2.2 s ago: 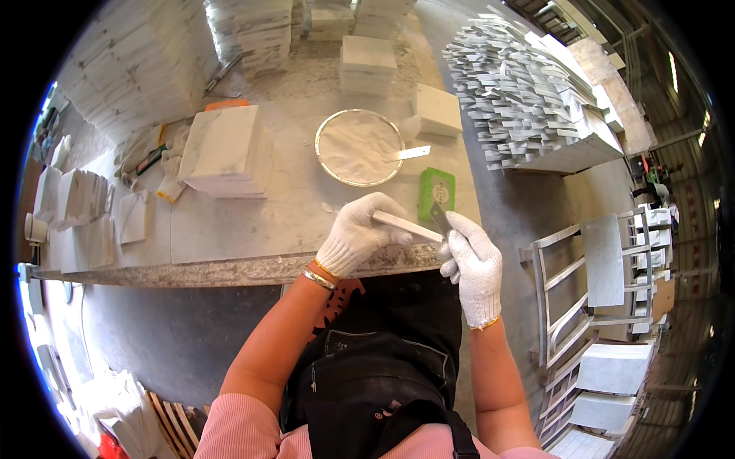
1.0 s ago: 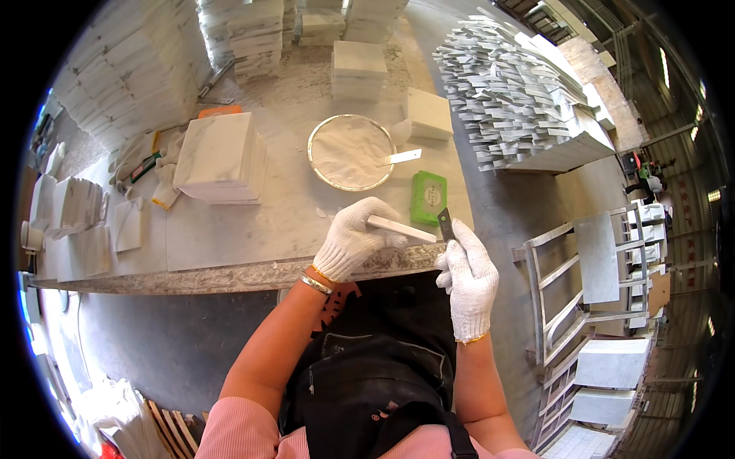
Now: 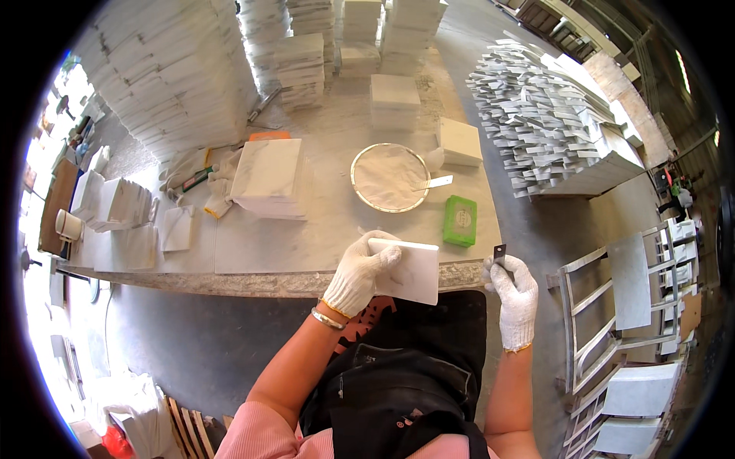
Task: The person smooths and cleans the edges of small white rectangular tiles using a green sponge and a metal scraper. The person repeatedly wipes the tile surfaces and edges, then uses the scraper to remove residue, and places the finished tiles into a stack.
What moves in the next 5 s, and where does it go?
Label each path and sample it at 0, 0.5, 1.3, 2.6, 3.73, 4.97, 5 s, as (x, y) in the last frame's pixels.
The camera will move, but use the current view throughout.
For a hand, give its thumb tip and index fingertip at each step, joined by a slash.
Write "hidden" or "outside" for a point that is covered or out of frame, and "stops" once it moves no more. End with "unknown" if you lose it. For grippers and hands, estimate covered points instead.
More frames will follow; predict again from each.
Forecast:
white square marble tile: (405, 271) (385, 287) (399, 263) (433, 245) (411, 240) (431, 244) (425, 243)
green sanding sponge block: (461, 220) (461, 220) (459, 219) (478, 240) (448, 235) (482, 240) (471, 240)
flat metal scraper blade: (500, 254) (468, 227) (392, 206) stops
left hand: (398, 249)/(397, 245) (363, 261)/(371, 260) (394, 257)/(390, 247) (431, 253)/(428, 238) stops
right hand: (494, 269)/(494, 259) (450, 228)/(452, 218) (451, 221)/(468, 195) (482, 265)/(466, 235) (461, 261)/(443, 231) (487, 265)/(477, 236) (476, 262)/(465, 234)

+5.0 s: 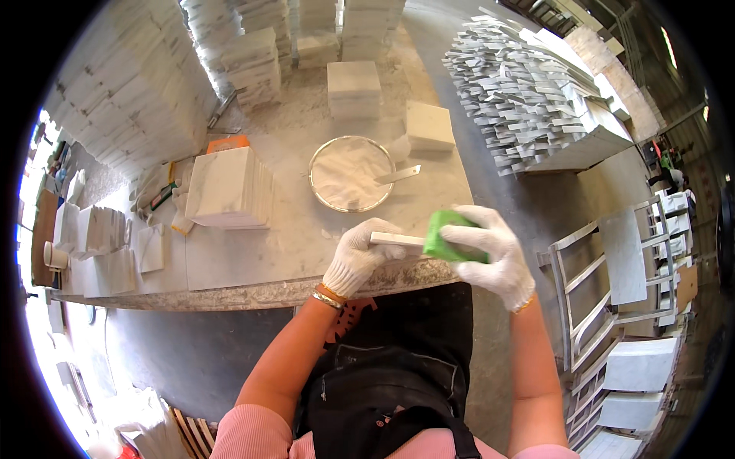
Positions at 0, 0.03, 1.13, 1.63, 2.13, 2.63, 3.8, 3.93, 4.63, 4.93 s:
white square marble tile: (402, 241) (396, 240) (408, 243) (378, 238) (374, 236) (411, 244) (425, 273) (433, 264) (431, 240) (411, 235)
green sanding sponge block: (455, 236) (442, 237) (471, 237) (415, 236) (409, 230) (510, 254) (486, 277) (484, 268) (476, 254) (515, 252)
left hand: (401, 253)/(399, 236) (401, 252)/(400, 235) (404, 253)/(400, 237) (401, 248)/(398, 233) (400, 247)/(398, 231) (409, 238)/(407, 226) (424, 256)/(409, 232) (436, 260)/(409, 210) (432, 256)/(435, 236) (399, 246)/(407, 228)
right hand: (463, 263)/(449, 232) (451, 260)/(435, 232) (472, 263)/(463, 232) (424, 259)/(406, 234) (415, 255)/(401, 229) (512, 282)/(517, 234) (504, 292)/(491, 244) (504, 280)/(488, 242) (496, 260)/(477, 230) (515, 268)/(519, 220)

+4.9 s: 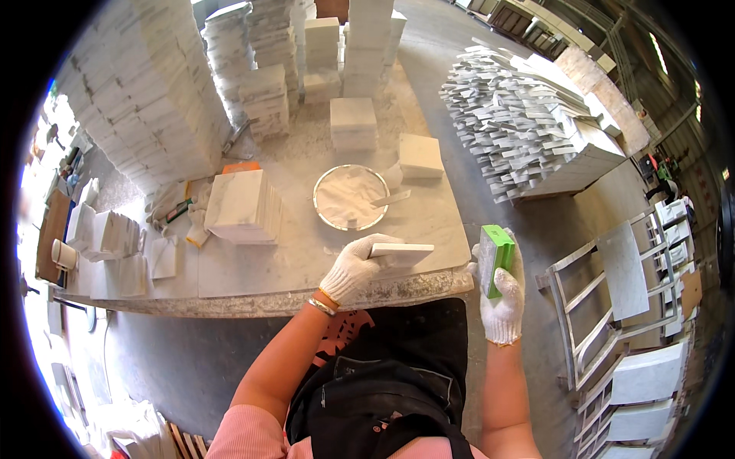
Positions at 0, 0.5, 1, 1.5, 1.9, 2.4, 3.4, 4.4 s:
white square marble tile: (403, 252) (398, 260) (398, 263) (397, 261) (396, 260) (392, 259) (385, 257) (397, 260)
green sanding sponge block: (496, 260) (442, 245) (435, 250) (435, 251) (437, 249) (376, 249) (416, 247) (433, 249)
right hand: (495, 274)/(499, 233) (451, 275)/(439, 235) (440, 276)/(422, 246) (440, 278)/(424, 247) (445, 274)/(430, 244) (389, 271)/(370, 248) (421, 273)/(408, 247) (439, 275)/(429, 247)

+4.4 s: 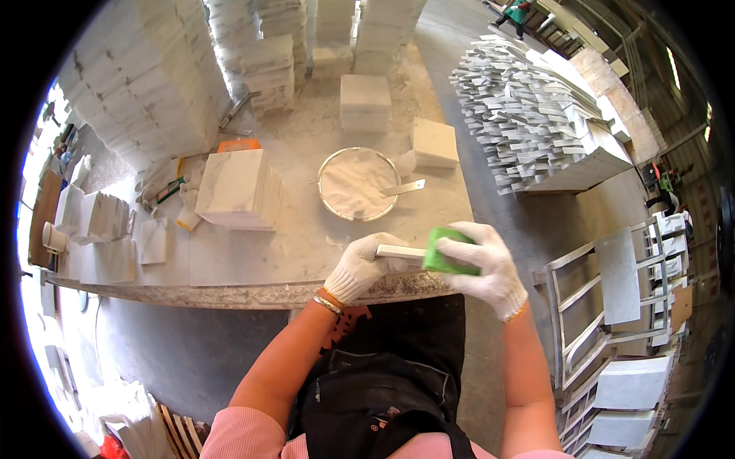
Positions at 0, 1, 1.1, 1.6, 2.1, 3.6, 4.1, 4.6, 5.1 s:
white square marble tile: (403, 254) (389, 253) (390, 253) (394, 255) (410, 259) (445, 300) (464, 314) (433, 324) (432, 329)
green sanding sponge block: (450, 251) (427, 247) (400, 244) (439, 252) (486, 239) (418, 212) stops
left hand: (400, 264)/(402, 248) (403, 265)/(405, 249) (399, 260)/(402, 246) (397, 264)/(402, 251) (402, 269)/(404, 255) (424, 311)/(444, 301) (418, 303)/(412, 267) (427, 328)/(426, 310) (422, 331)/(423, 316)
right hand: (449, 275)/(442, 246) (426, 273)/(416, 243) (403, 268)/(389, 240) (440, 276)/(434, 245) (474, 263)/(475, 228) (502, 301)/(455, 290) (497, 335)/(476, 305) (458, 360)/(473, 311) (488, 338)/(487, 318)

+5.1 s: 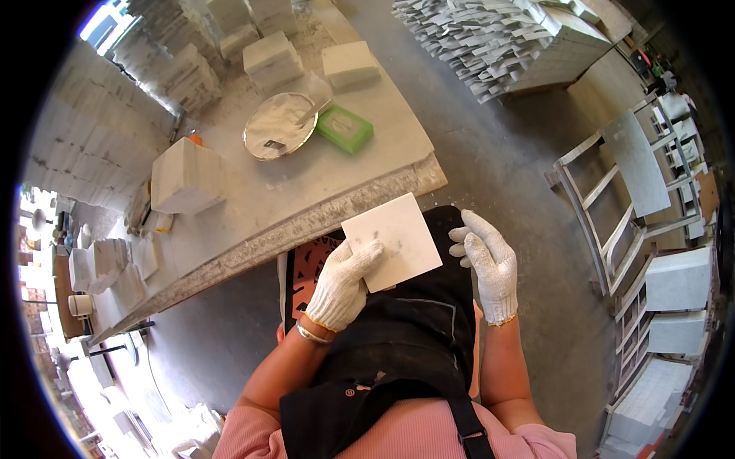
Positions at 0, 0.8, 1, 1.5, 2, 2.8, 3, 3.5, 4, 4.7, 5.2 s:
white square marble tile: (393, 242) (410, 261) (410, 264) (408, 265) (391, 258) (346, 249) (339, 245) (330, 240) (322, 210) (284, 192) (278, 191)
left hand: (375, 245)/(382, 231) (398, 265)/(406, 247) (400, 269)/(408, 250) (401, 273)/(407, 252) (388, 264)/(393, 244) (333, 249)/(344, 232) (323, 245)/(337, 230) (295, 237)/(321, 224) (272, 218)/(285, 200) (270, 190)/(277, 178) (266, 190)/(269, 179)
right hand: (467, 237)/(463, 215) (454, 269)/(447, 236) (444, 262)/(438, 232) (433, 259)/(431, 240) (425, 232)/(415, 235) (371, 225)/(361, 213) (359, 226)/(352, 209) (352, 221)/(348, 206) (351, 211)/(352, 193) (345, 160)/(347, 135) (296, 152)/(288, 141)

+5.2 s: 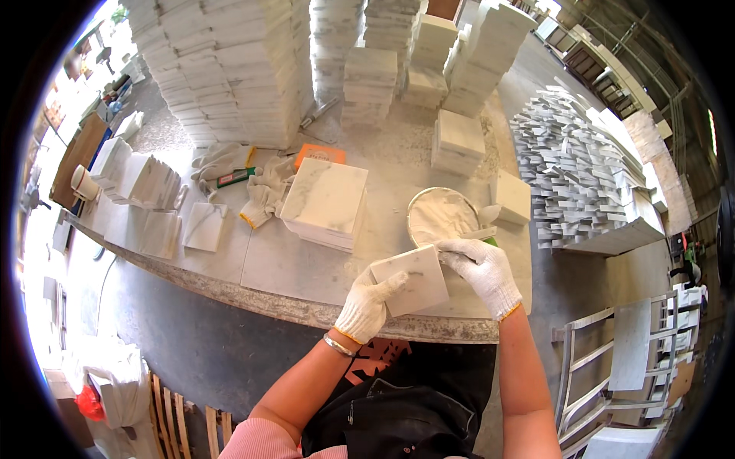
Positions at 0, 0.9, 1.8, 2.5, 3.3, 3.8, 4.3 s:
left hand: (402, 274)/(404, 261) (415, 266)/(415, 255) (415, 268)/(413, 255) (414, 267)/(413, 254) stops
right hand: (448, 260)/(445, 243) (484, 254)/(478, 245) (489, 250)/(479, 245) (488, 252)/(481, 244) (488, 254)/(482, 243) (485, 259)/(477, 251) (474, 248)/(474, 243)

